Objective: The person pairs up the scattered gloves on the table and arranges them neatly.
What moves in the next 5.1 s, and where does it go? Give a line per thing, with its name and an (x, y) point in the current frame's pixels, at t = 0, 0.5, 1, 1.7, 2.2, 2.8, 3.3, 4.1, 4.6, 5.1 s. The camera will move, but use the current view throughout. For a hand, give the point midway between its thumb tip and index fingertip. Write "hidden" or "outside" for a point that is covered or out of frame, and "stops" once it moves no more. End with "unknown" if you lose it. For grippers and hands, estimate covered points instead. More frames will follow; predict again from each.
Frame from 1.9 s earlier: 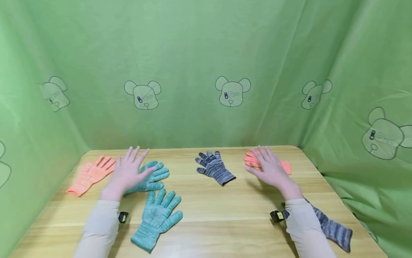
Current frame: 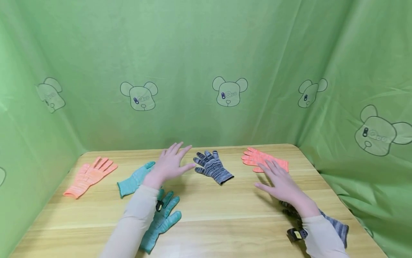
gray striped knit glove: (326, 220) (326, 220) (326, 220) (326, 220) (307, 211) (305, 210) (300, 207) (291, 200) (285, 195) (288, 195)
left hand: (204, 154) (214, 153) (222, 155) (228, 160) (227, 167) (224, 171) (224, 172) stops
right hand: (267, 172) (280, 177) (295, 182) (305, 196) (306, 202) (303, 202) (299, 200) (289, 194) (280, 188) (283, 188)

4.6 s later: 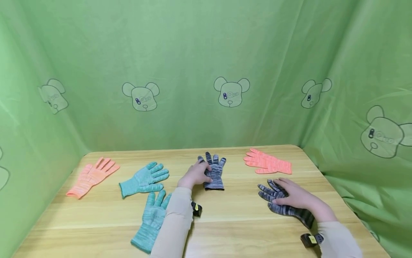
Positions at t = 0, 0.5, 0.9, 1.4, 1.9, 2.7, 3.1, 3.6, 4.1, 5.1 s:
gray striped knit glove: (283, 201) (284, 200) (284, 200) (283, 200) (282, 198) (281, 197) (280, 196) (280, 194) (280, 191) (275, 183)
right hand: (283, 190) (286, 190) (287, 194) (287, 196) (286, 193) (286, 192) (286, 190) (286, 189) (287, 186) (280, 178)

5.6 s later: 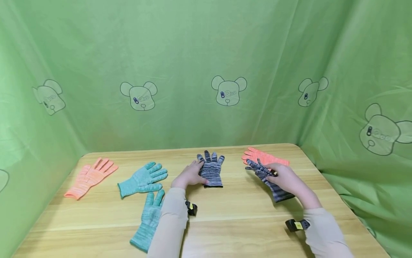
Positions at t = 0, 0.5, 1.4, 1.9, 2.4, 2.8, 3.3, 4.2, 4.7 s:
gray striped knit glove: (268, 178) (261, 172) (250, 165) (244, 163) (238, 159) (235, 156) (229, 154) (222, 152) (220, 152)
right hand: (274, 171) (269, 167) (257, 158) (251, 155) (247, 152) (244, 150) (238, 148) (232, 148) (230, 148)

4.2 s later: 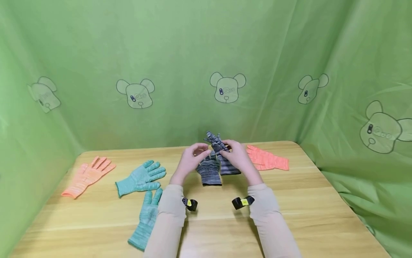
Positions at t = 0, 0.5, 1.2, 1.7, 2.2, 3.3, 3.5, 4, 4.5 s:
gray striped knit glove: (221, 150) (219, 151) (217, 152) (216, 152) (213, 153) (213, 149) (213, 149) (211, 150) (211, 153)
left hand: (219, 149) (221, 149) (222, 151) (221, 150) (219, 149) (215, 149) (215, 148) (213, 150) (211, 152)

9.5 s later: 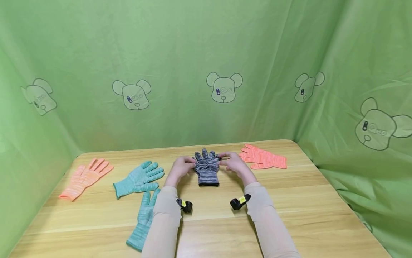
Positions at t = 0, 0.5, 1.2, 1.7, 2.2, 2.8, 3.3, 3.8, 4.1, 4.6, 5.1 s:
left hand: (206, 163) (208, 165) (207, 165) (205, 162) (204, 156) (202, 150) (201, 147) (194, 145) (187, 144) (175, 144) (168, 147)
right hand: (228, 159) (226, 159) (226, 160) (227, 157) (236, 151) (248, 145) (257, 143) (262, 144) (263, 145) (265, 146) (265, 148)

